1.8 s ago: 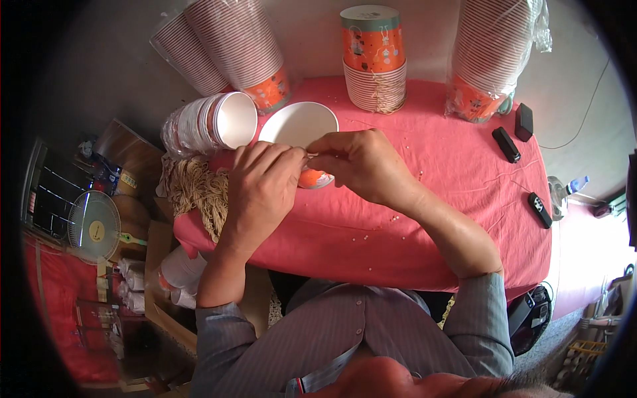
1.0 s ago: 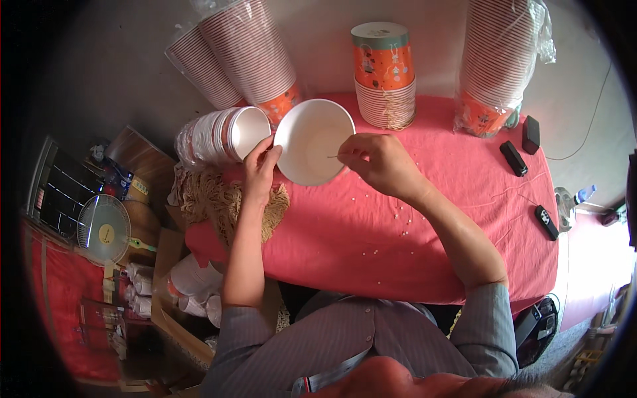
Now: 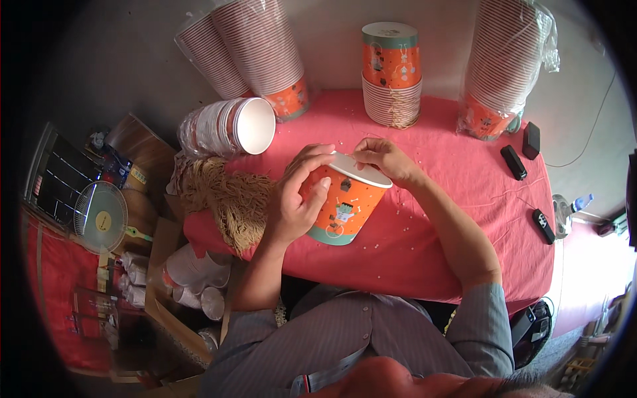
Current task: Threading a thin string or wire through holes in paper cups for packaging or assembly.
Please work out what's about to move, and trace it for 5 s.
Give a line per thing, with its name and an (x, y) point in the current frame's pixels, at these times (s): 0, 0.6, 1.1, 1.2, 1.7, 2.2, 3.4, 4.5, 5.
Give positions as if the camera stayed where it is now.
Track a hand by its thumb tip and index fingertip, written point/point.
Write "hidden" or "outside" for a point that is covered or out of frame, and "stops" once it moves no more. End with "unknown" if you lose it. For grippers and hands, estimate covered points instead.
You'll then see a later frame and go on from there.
orange paper bucket: (344, 197) (344, 195) (349, 179) (350, 180) (350, 179) (349, 179) (364, 179) (376, 181) (383, 184)
thin tan string: (349, 155) (348, 146) (353, 135) (355, 136) (354, 136) (354, 136) hidden (341, 171) (347, 177)
left hand: (326, 180)/(331, 159) (321, 198)/(318, 186) (319, 213)/(321, 205) (321, 214)/(324, 207) (323, 212)/(328, 206) (324, 212)/(327, 207) (327, 184)/(325, 169) (340, 194)/(331, 172) (349, 204)/(329, 173)
right hand: (357, 155)/(355, 158) (358, 148)/(356, 151) (363, 139)/(363, 140) (364, 139)/(364, 140) (363, 139)/(364, 138) (364, 140)/(365, 138) (358, 167)/(356, 165) (355, 171)/(351, 168) (364, 176)/(358, 174)

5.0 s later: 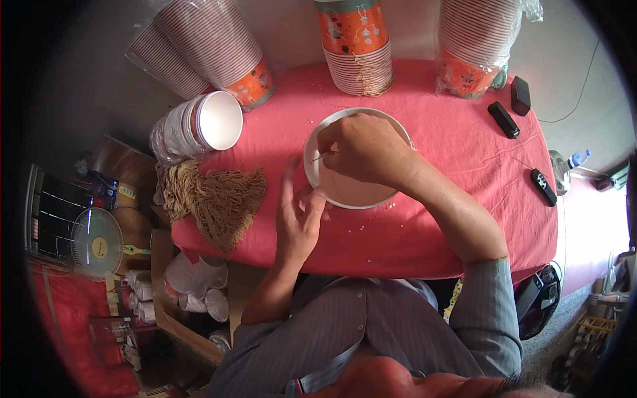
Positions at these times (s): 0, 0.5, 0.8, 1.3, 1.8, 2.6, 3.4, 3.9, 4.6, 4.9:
orange paper bucket: (357, 161) (356, 160) (357, 160) (357, 160) (358, 159) (355, 164) (352, 167) (343, 169) stops
thin tan string: (317, 159) (319, 158) (319, 159) (318, 158) (315, 151) (310, 139) (329, 169) (303, 154) (322, 188) (324, 189)
left hand: (322, 189)/(297, 158) (324, 189)/(300, 158) (326, 189)/(302, 157) (302, 174)/(301, 155) (290, 163)/(290, 157) (302, 149)/(308, 141) (305, 168)/(312, 168) (293, 164)/(301, 164) (302, 171)/(308, 167) (306, 178)/(307, 170)
right hand: (334, 155)/(329, 153) (334, 155)/(328, 155) (331, 157)/(325, 156) (324, 159)/(322, 158) (326, 156)/(326, 155) (307, 140)/(307, 145) (319, 124)/(320, 115) (320, 151)/(318, 144) (317, 169)/(314, 167) (313, 163)/(309, 160)

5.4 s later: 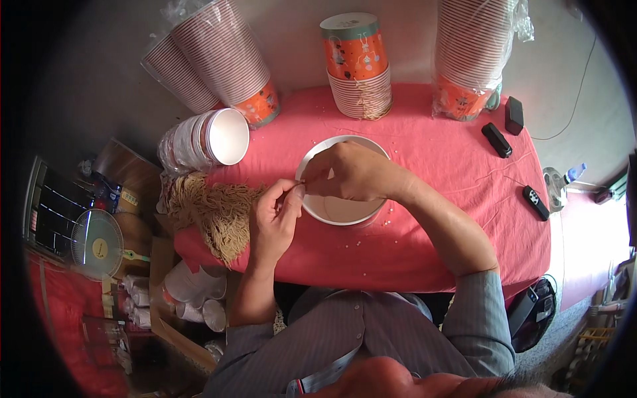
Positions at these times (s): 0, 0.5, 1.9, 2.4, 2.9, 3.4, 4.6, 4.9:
left hand: (299, 188)/(304, 196) (294, 184)/(296, 197) (293, 184)/(297, 184) (293, 186)/(298, 186) (292, 187)/(296, 188) (296, 190)/(299, 193) (302, 193)/(306, 188) (303, 197)/(304, 195)

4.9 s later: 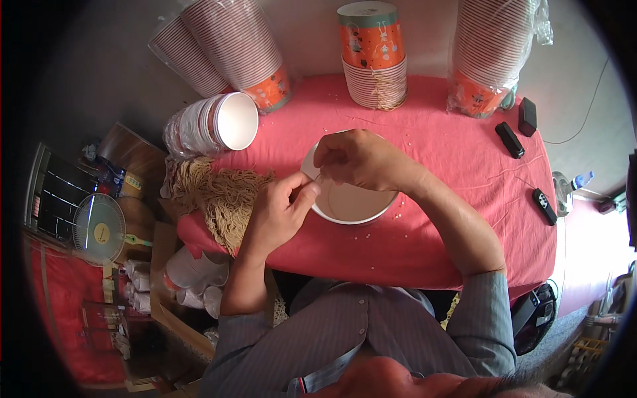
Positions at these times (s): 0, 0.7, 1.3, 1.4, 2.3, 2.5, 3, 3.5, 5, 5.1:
thin tan string: (318, 177) (331, 201) (316, 171) (313, 172) (309, 178) (330, 190) (332, 168) (336, 165) (311, 183) (307, 180)
left hand: (315, 186)/(316, 184) (313, 197)/(326, 184) (304, 195)/(310, 174) (300, 193)/(304, 174) (286, 185)/(290, 180) (297, 182)/(295, 168) (322, 177)/(320, 167) (327, 173)/(325, 158) (302, 190)/(305, 181) (301, 190)/(303, 181)
right hand: (329, 172)/(322, 162) (329, 178)/(322, 167) (332, 176)/(323, 165) (332, 175)/(324, 166) (337, 171)/(324, 162) (334, 174)/(321, 165) (347, 162)/(330, 153) (354, 167)/(344, 158) (316, 194)/(317, 183) (317, 182)/(317, 174)

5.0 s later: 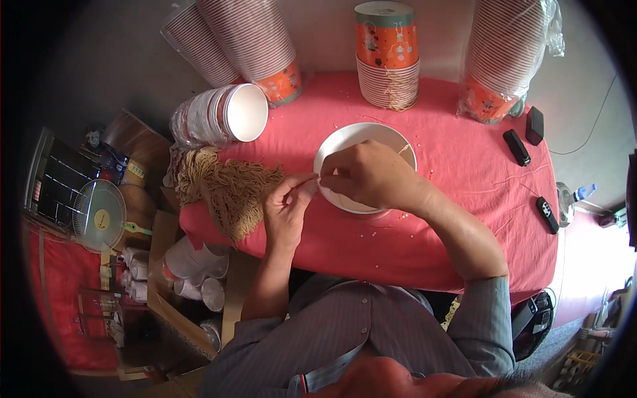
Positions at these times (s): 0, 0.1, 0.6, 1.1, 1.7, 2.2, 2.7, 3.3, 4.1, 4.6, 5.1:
orange paper bucket: (365, 170) (364, 171) (366, 178) (370, 176) (363, 152) (323, 158) (323, 150) (335, 115) (386, 14) (387, 30) (392, 31)
thin tan string: (320, 178) (317, 174) (319, 168) (322, 174) (385, 120) (313, 137) (322, 150) (334, 166) hidden hidden hidden
left hand: (311, 185)/(314, 176) (310, 185)/(312, 176) (316, 186)/(318, 178) (318, 187)/(321, 182) (337, 196)/(336, 188) (281, 138)/(283, 136) (277, 141)/(278, 136) (293, 145)/(297, 142) (305, 152)/(303, 146) (306, 153)/(305, 148) (309, 155)/(308, 149)
right hand: (326, 189)/(327, 178) (328, 177)/(328, 169) (325, 156)/(324, 156) (325, 160)/(323, 161) (337, 189)/(330, 182) (367, 181)/(360, 153) (360, 169)/(356, 137) (378, 89)/(370, 95) outside outside/(409, 10) (414, 1)/(415, 11)

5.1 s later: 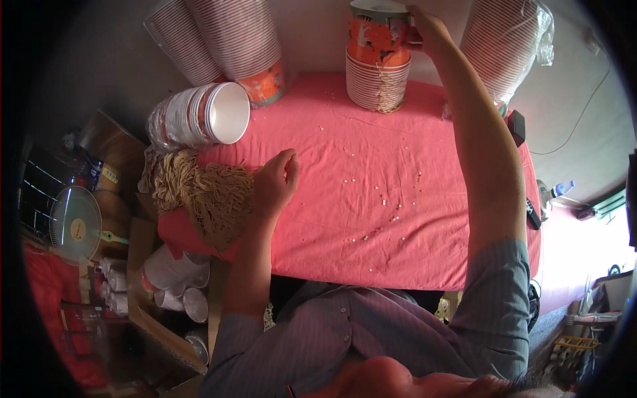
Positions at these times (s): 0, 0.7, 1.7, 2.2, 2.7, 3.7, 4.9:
orange paper bucket: (228, 113) (228, 113) (227, 109) (267, 121) (289, 136) stops
thin tan string: hidden hidden hidden hidden (221, 198) (231, 185) (273, 189)
left hand: (294, 159)/(293, 153) (291, 161)/(289, 155) (211, 136)/(208, 132) (188, 142)/(188, 138) (220, 200)/(218, 196) (223, 188)/(225, 186) (266, 193)/(268, 188)
right hand: (405, 5)/(404, 15) (402, 7)/(398, 16) (217, 140)/(223, 141) (290, 143)/(286, 137) (323, 156)/(315, 148) (312, 166)/(299, 156) (282, 195)/(273, 187)

